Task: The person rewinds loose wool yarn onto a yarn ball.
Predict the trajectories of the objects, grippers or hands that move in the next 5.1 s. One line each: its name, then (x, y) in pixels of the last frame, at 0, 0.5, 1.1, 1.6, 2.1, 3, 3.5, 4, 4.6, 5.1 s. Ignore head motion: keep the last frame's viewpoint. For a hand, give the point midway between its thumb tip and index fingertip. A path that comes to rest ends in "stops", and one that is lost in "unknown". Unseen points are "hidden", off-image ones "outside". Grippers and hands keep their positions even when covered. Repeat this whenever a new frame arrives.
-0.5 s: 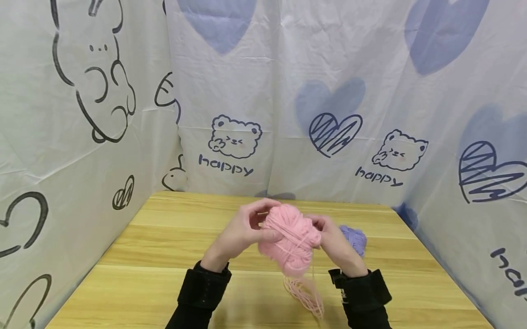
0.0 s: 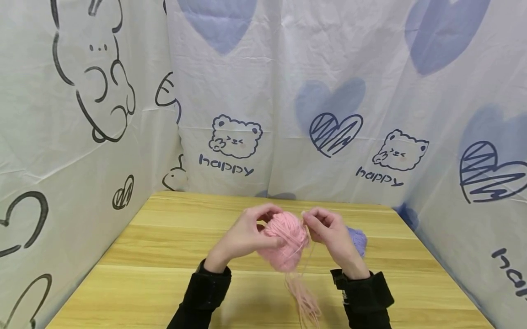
pink yarn ball: (283, 241) (276, 208) (277, 206) (284, 249) (277, 234) (276, 206) (275, 221) (272, 248) (273, 205) (282, 212)
left hand: (283, 229) (266, 205) (262, 201) (278, 236) (276, 226) (261, 200) (265, 208) (273, 235) (261, 201) (265, 204)
right hand: (302, 221) (288, 234) (286, 241) (296, 236) (296, 224) (286, 235) (293, 240) (299, 226) (285, 234) (291, 242)

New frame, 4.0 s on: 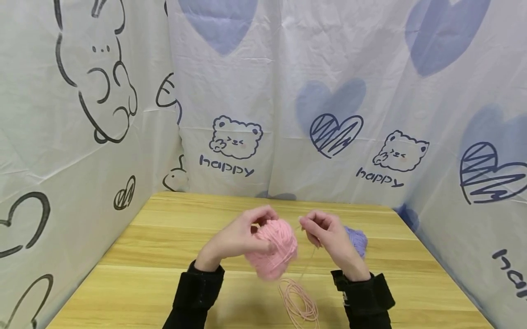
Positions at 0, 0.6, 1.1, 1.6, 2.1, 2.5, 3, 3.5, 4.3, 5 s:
pink yarn ball: (273, 249) (273, 206) (282, 213) (282, 237) (280, 247) (276, 217) (277, 204) (282, 221) (275, 229) (281, 217)
left hand: (274, 235) (261, 201) (265, 204) (272, 221) (280, 234) (271, 213) (260, 201) (267, 212) (274, 222) (265, 209)
right hand: (299, 226) (286, 235) (291, 242) (299, 246) (301, 227) (294, 229) (281, 242) (293, 241) (293, 228) (290, 241)

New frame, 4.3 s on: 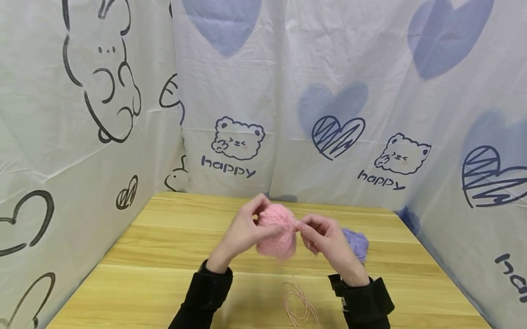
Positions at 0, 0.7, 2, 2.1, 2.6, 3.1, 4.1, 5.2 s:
pink yarn ball: (277, 230) (282, 218) (273, 211) (274, 209) (283, 218) (286, 245) (277, 210) (287, 236)
left hand: (275, 223) (267, 210) (261, 205) (261, 203) (267, 208) (276, 231) (265, 205) (273, 224)
right hand: (295, 230) (291, 242) (285, 237) (284, 238) (294, 244) (296, 242) (289, 239) (293, 246)

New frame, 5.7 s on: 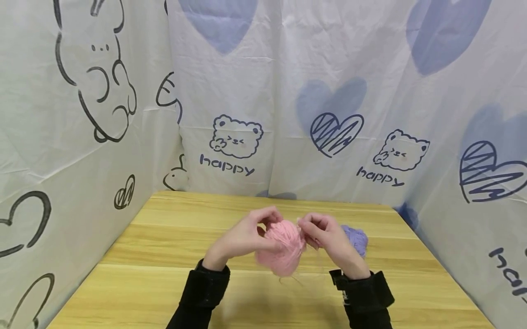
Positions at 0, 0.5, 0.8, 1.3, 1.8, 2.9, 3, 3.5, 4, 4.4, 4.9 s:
pink yarn ball: (281, 248) (277, 211) (281, 208) (287, 223) (284, 263) (256, 195) (253, 191) (256, 191) (277, 253) (275, 218) (281, 220)
left hand: (280, 237) (266, 206) (263, 202) (271, 215) (282, 249) (239, 192) (234, 190) (234, 186) (273, 235) (264, 212) (264, 209)
right hand: (298, 230) (292, 232) (288, 238) (294, 237) (306, 226) (300, 238) (297, 242) (293, 242) (298, 231) (289, 229) (290, 240)

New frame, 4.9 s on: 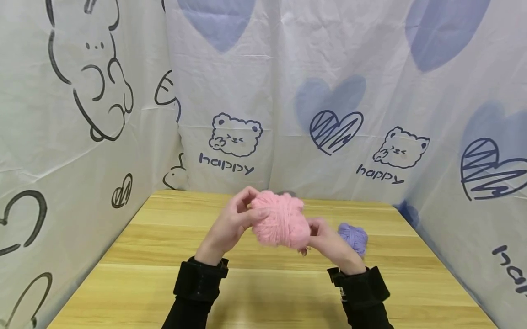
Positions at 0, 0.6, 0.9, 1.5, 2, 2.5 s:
pink yarn ball: (280, 219) (283, 254) (282, 242) (271, 206) (280, 206) hidden
left hand: (263, 208) (277, 239) (276, 231) (259, 201) (262, 201) unknown
right hand: (289, 240) (300, 217) (301, 208) (285, 214) (291, 203) unknown

